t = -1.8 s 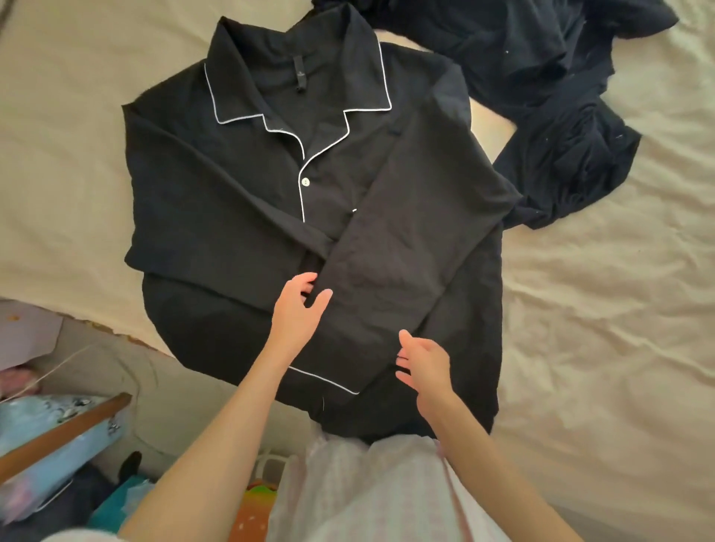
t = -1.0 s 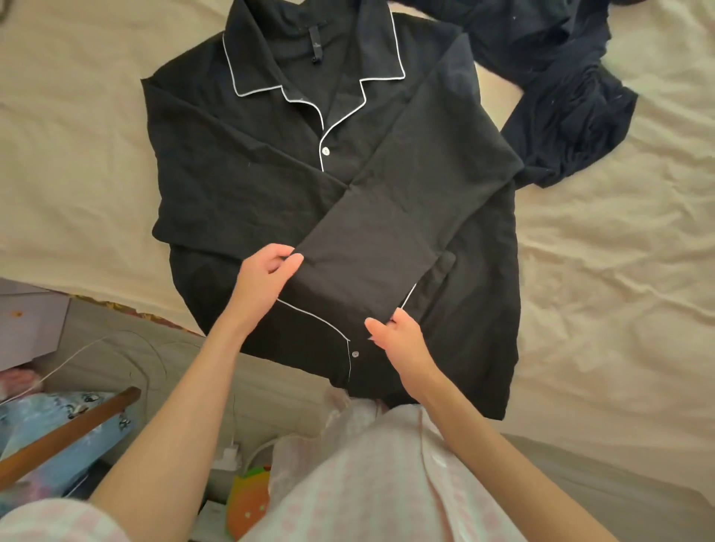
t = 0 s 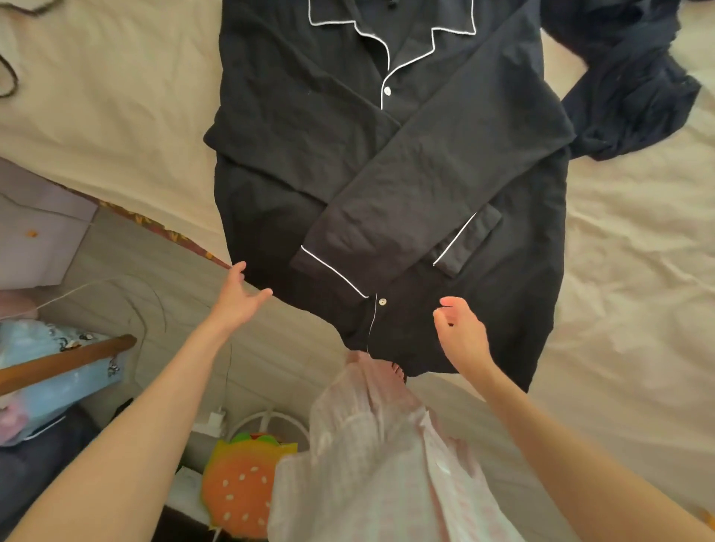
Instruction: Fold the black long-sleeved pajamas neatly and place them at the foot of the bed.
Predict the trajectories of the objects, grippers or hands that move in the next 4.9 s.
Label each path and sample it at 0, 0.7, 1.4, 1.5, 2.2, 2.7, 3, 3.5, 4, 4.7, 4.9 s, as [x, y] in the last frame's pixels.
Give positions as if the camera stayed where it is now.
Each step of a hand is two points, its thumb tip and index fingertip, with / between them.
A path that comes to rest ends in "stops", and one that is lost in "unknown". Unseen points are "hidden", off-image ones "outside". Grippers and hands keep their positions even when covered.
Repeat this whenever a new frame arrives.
black pajama shirt with white piping: [391, 162] [389, 182] [388, 203] [390, 209] [410, 207] [404, 94] [396, 85] [395, 82] [397, 73] [415, 179] [414, 181]
left hand: [270, 288]/[245, 260] [267, 327]/[259, 328] [261, 397]/[258, 386] [249, 406]/[248, 398] [204, 356]/[214, 358] outside outside [222, 108]/[218, 106] [244, 136]/[242, 150] [250, 250]/[263, 258] [251, 256]/[268, 264]
right hand: [439, 311]/[440, 300] [452, 346]/[461, 326] [534, 382]/[538, 383] [552, 395]/[550, 392] [679, 366]/[654, 359] outside outside [541, 128]/[516, 150] [551, 152]/[541, 161] [576, 274]/[608, 272] [517, 256]/[555, 222]

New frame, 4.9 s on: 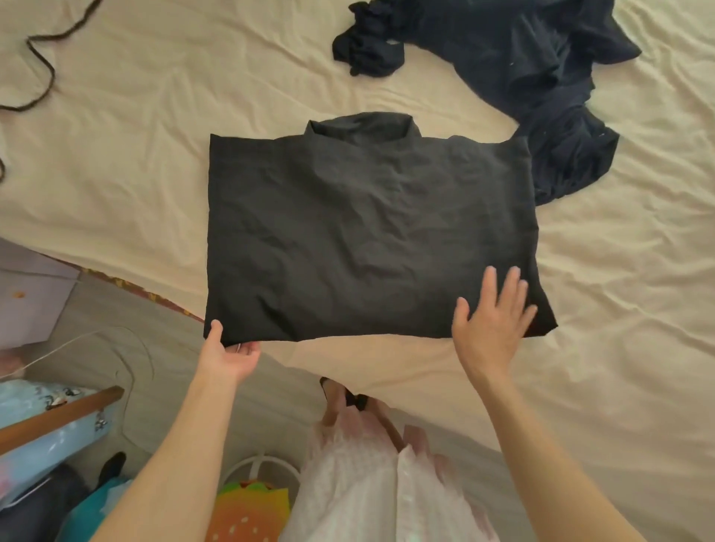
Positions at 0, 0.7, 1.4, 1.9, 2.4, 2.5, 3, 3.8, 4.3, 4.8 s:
black pajama shirt with white piping: [371, 235] [422, 233] [450, 231] [463, 232] [452, 232] [455, 232] [448, 246] [450, 260] [461, 251] [464, 246]
left hand: [222, 316]/[240, 321] [345, 257]/[339, 258] [424, 353]/[422, 299] [396, 338]/[420, 284] [407, 333]/[423, 281] [421, 333]/[427, 285] [437, 182]/[437, 146] [375, 119]/[392, 95] [384, 129]/[387, 116] [380, 126]/[379, 125]
right hand: [465, 301]/[495, 269] [456, 293]/[439, 289] [499, 297]/[495, 298] [552, 303]/[555, 298] [534, 280]/[528, 275] [532, 259]/[528, 262] [522, 155]/[517, 158] [420, 115]/[422, 97] [454, 109]/[449, 105] [461, 135]/[459, 120]

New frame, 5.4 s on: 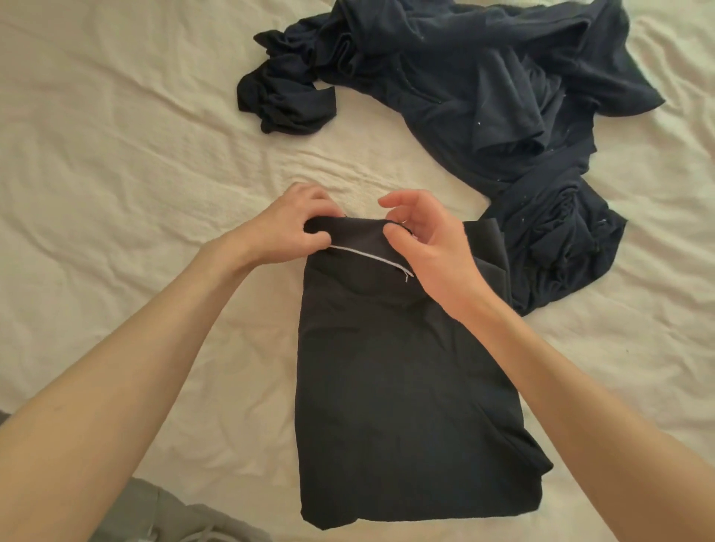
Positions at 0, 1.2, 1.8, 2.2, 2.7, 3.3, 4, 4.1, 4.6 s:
black pajama shirt with white piping: [411, 371] [402, 356] [422, 469] [422, 414] [405, 357] [406, 353] [449, 410] [494, 446] outside
left hand: [327, 234]/[342, 227] [335, 479]/[331, 457] outside [298, 394]/[314, 399] [376, 375]/[376, 329] [324, 338]/[302, 296] [352, 394]/[337, 356] [382, 428]/[362, 385] unknown
right hand: [386, 225]/[380, 201] [495, 463]/[499, 441] outside [549, 375]/[537, 366] [410, 387]/[406, 340] [502, 329]/[545, 307] [585, 423]/[589, 431] [668, 482]/[673, 483] unknown

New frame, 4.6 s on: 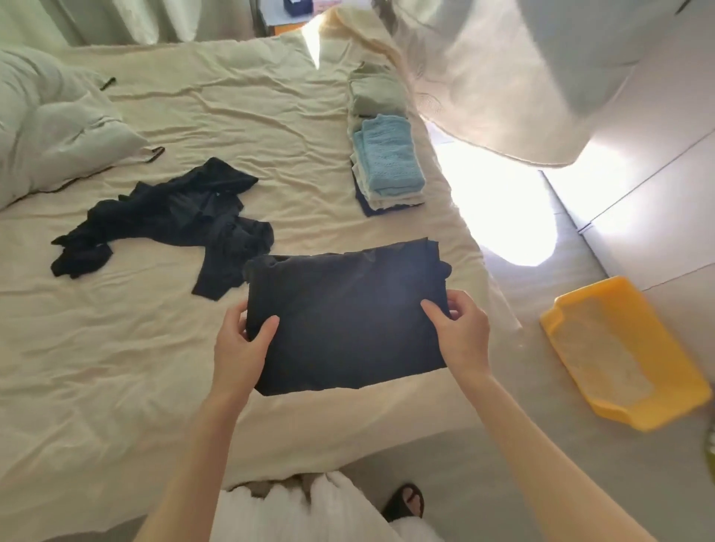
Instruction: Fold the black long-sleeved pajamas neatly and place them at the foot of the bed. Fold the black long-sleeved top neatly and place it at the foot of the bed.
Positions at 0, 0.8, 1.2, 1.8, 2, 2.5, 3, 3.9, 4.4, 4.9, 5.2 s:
black pajama shirt with white piping: [346, 318] [582, 254] [613, 202] [508, 153] [473, 130] [396, 144] [384, 158] [371, 170] stops
left hand: [274, 313]/[261, 298] [539, 252]/[531, 237] [586, 205]/[570, 196] [506, 171]/[496, 171] [474, 147]/[462, 150] [409, 154]/[400, 163] [392, 162]/[385, 172] [423, 111]/[399, 116] [665, 247]/[625, 283] outside/[669, 442] outside
right hand: [427, 296]/[431, 297] [689, 212]/[689, 211] [702, 151]/[696, 151] [547, 84]/[538, 87] [498, 61]/[492, 64] [397, 82]/[398, 84] [380, 104]/[376, 108] [395, 62]/[363, 53] [584, 204]/[542, 210] [642, 363]/[591, 368] [603, 503]/[537, 508]

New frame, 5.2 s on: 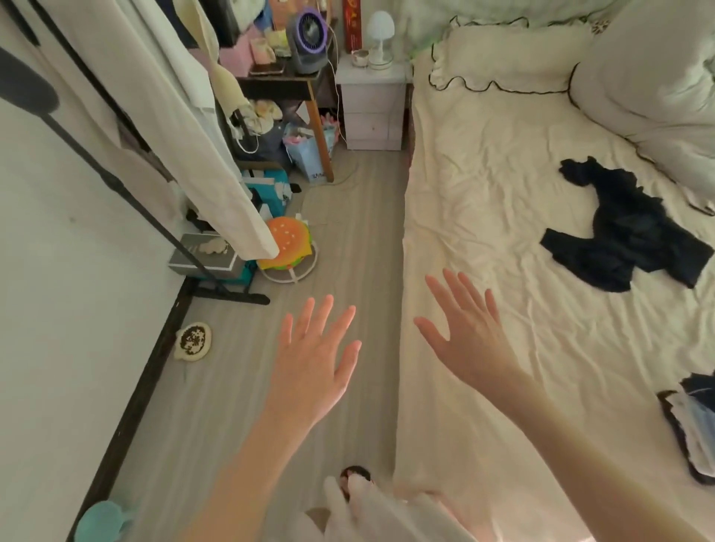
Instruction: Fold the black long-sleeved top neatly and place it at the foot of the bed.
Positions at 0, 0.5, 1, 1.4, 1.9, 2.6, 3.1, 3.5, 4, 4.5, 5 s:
black long-sleeved scoop-neck top: [606, 251] [606, 251] [606, 251] [606, 251] [601, 238] [537, 185] [532, 170] [517, 190] [508, 207] [510, 186] [511, 117]
left hand: [356, 339]/[351, 299] [350, 169]/[356, 148] [466, 164]/[481, 153] [495, 200]/[508, 196] [486, 221]/[498, 220] [477, 194]/[476, 196] [446, 185]/[447, 190] [451, 171]/[453, 178] [508, 191]/[517, 193] [507, 181]/[507, 187] [539, 69]/[541, 70]
right hand: [418, 316]/[430, 270] [414, 186]/[434, 162] [513, 185]/[536, 177] [557, 231]/[572, 229] [540, 244]/[541, 242] [471, 208]/[469, 203] [508, 207]/[495, 221] [463, 185]/[459, 185] [519, 210]/[527, 223] [488, 186]/[486, 187] [534, 105]/[531, 104]

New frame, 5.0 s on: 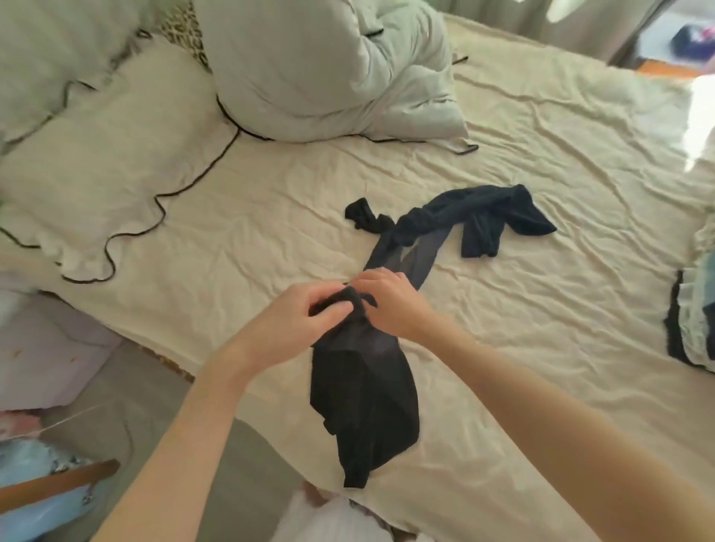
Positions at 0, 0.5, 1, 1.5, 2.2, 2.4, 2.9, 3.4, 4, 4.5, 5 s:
black long-sleeved scoop-neck top: [366, 358] [290, 179] [394, 23] [451, 86] [417, 372] [421, 462] outside outside [420, 370] [405, 353] [402, 365]
right hand: [354, 294]/[339, 287] outside unknown

